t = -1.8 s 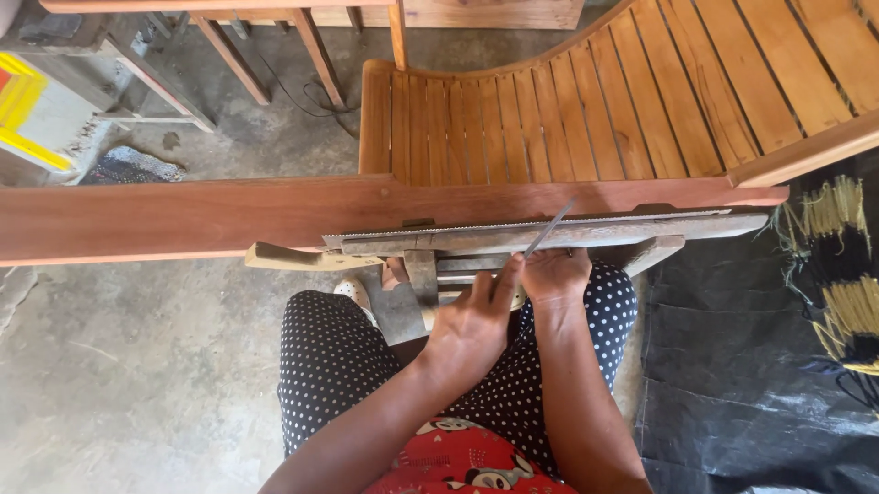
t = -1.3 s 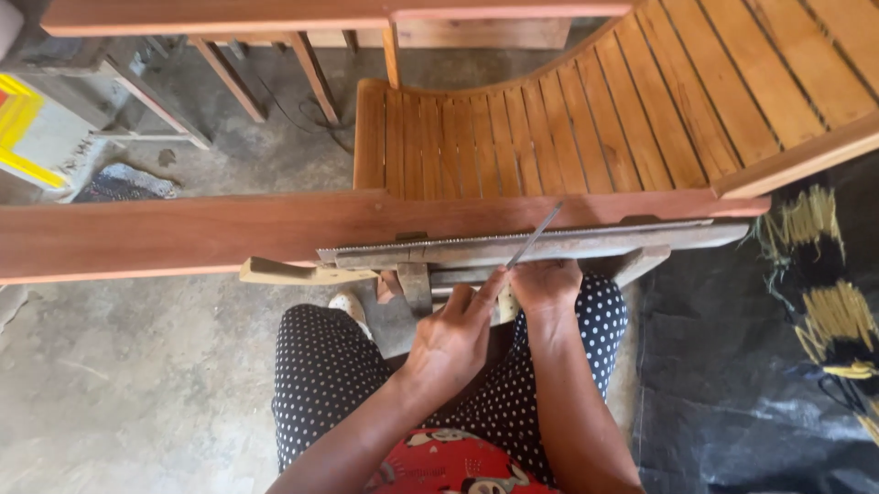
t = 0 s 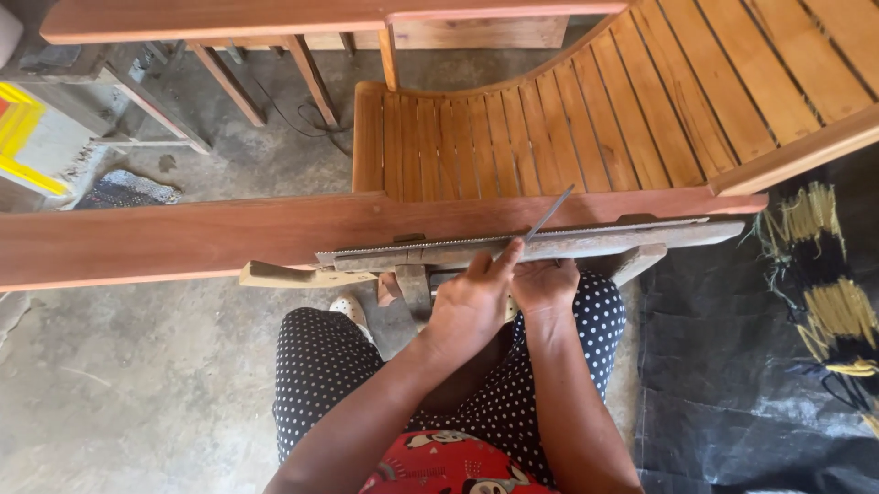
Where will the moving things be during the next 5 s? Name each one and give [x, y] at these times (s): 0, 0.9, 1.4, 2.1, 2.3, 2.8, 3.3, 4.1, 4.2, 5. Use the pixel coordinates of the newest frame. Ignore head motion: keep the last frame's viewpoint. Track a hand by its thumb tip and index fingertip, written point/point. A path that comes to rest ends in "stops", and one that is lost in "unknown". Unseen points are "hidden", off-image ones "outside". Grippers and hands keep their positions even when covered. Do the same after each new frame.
metal file with wooden handle: [536, 228] [521, 241] [501, 260] [483, 286] [497, 266] [488, 269] [514, 233] [519, 227] [509, 239] [488, 247]
left hand: [501, 284]/[515, 240] [487, 300]/[498, 258] [459, 332]/[480, 282] [453, 345]/[462, 306] [462, 323]/[476, 285] [460, 326]/[468, 284] [480, 292]/[493, 250] [492, 280]/[504, 242] [478, 289]/[491, 253] [460, 303]/[470, 264]

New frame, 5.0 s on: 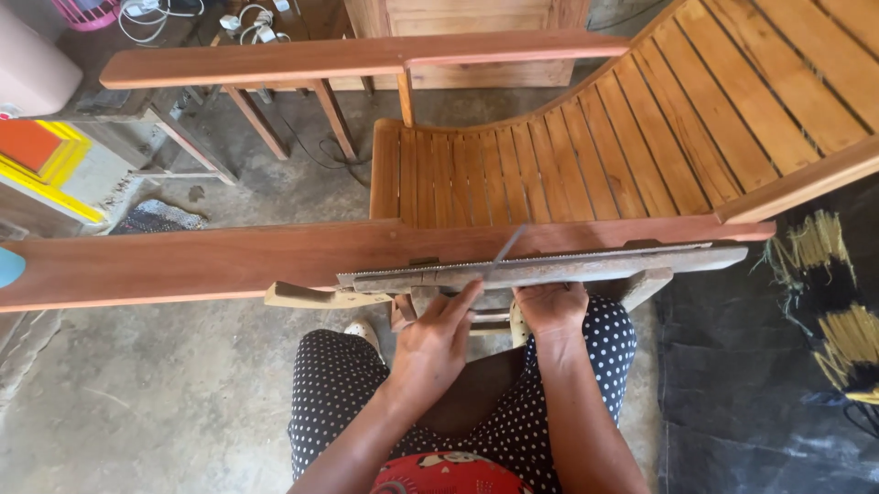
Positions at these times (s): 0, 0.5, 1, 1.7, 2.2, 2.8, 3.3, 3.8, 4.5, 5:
metal file with wooden handle: [494, 263] [499, 258] [478, 277] [469, 267] [480, 260] [456, 285] [470, 256] [475, 288] [481, 286] [507, 264]
left hand: [467, 317]/[477, 280] [460, 317]/[482, 273] [449, 339]/[456, 297] [446, 326]/[450, 286] [454, 319]/[464, 276] [423, 355]/[438, 307] [451, 307]/[455, 271] [440, 353]/[461, 305] [445, 350]/[464, 306] [478, 319]/[491, 281]
right hand: [573, 266]/[551, 245] [573, 267]/[550, 245] [565, 267]/[541, 248] [563, 267]/[536, 245] [564, 270]/[534, 244] [569, 273]/[535, 244] [566, 272]/[534, 245] [560, 268]/[535, 246] [561, 268]/[531, 243] [565, 267]/[539, 246]

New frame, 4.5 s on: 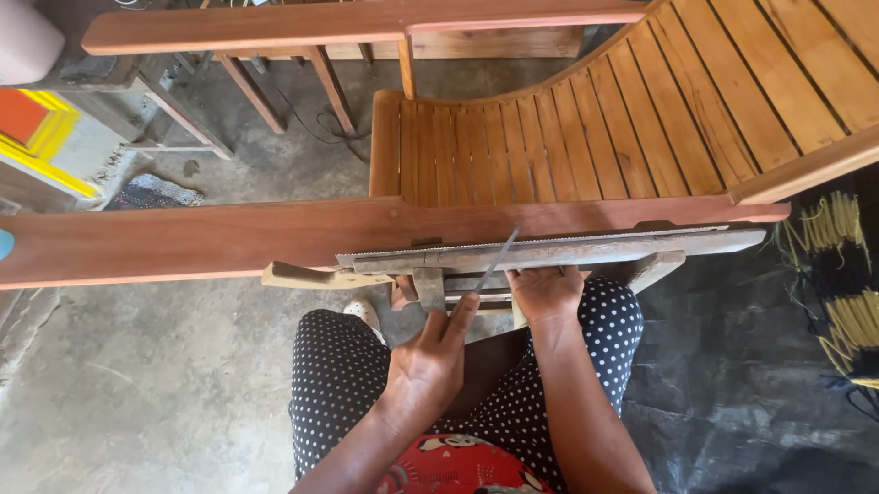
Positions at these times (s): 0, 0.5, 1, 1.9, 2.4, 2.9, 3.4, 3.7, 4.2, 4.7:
metal file with wooden handle: [488, 273] [516, 251] [533, 249] [555, 242] [535, 278] [561, 250] [556, 273] [557, 275] [573, 246] [577, 247]
left hand: [450, 338]/[470, 294] [484, 308]/[499, 269] [491, 311]/[515, 262] [519, 295]/[538, 253] [489, 341]/[516, 292] [525, 306]/[542, 265] [512, 340]/[537, 290] [509, 339]/[538, 292] [538, 298]/[555, 258] [529, 308]/[560, 260]
right hand: [569, 254]/[539, 228] [573, 253]/[548, 231] [572, 254]/[549, 236] [575, 253]/[553, 240] [576, 253]/[557, 238] [578, 255]/[557, 238] [578, 253]/[550, 235] [576, 255]/[552, 239] stops

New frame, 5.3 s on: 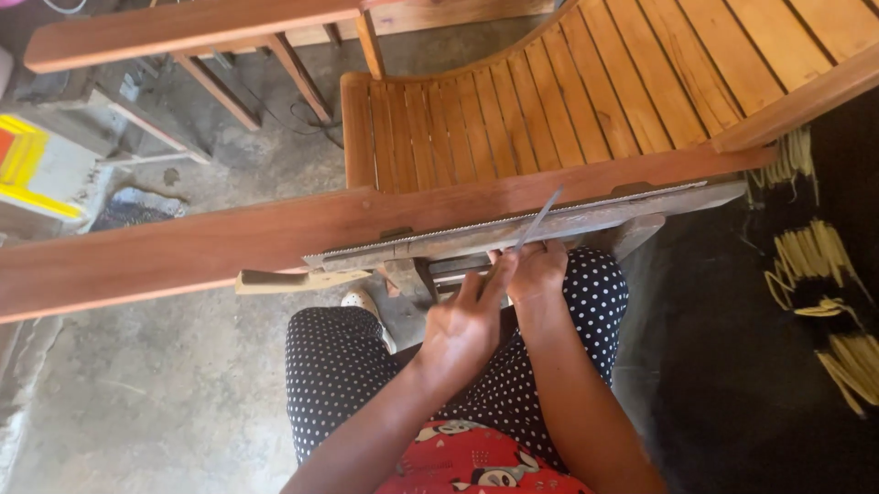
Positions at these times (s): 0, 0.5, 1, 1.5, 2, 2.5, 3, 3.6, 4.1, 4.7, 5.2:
metal file with wooden handle: [526, 235] [526, 236] [532, 245] [548, 216] [542, 218] [449, 346] [450, 345] [450, 344] [448, 360] [427, 381] [436, 377]
left hand: [482, 306]/[507, 254] [496, 299]/[508, 257] [492, 316]/[511, 260] [526, 265]/[533, 222] [501, 283]/[522, 231] [424, 392]/[425, 350] [413, 403]/[423, 378] [413, 390]/[419, 364] [411, 415]/[420, 372] [401, 426]/[404, 391] [412, 422]/[413, 388]
right hand: [552, 226]/[525, 216] [553, 231]/[524, 212] [553, 225]/[529, 219] [553, 234]/[531, 226] [549, 226]/[526, 220] [552, 231]/[518, 216] [545, 238]/[510, 236] [494, 309]/[492, 308] [456, 363]/[445, 358] [441, 368]/[432, 370] [460, 356]/[449, 359]

